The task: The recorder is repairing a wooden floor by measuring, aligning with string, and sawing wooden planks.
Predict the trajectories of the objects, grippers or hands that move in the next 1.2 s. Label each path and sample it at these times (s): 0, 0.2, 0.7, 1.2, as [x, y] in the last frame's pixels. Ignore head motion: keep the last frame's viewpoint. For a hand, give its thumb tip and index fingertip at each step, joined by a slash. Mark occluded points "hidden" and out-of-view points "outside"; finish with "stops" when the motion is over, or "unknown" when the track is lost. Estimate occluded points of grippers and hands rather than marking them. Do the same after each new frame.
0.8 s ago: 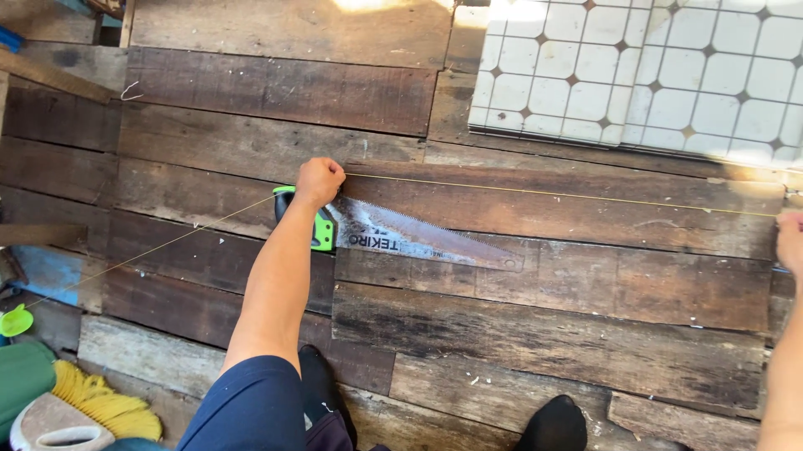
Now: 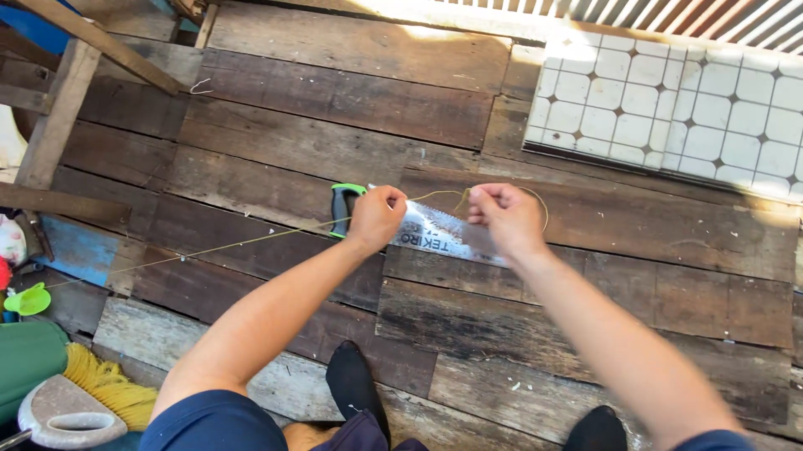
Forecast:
right hand: [475, 195]/[472, 195] [463, 194]/[460, 191] [417, 209]/[420, 203] [407, 217]/[408, 209]

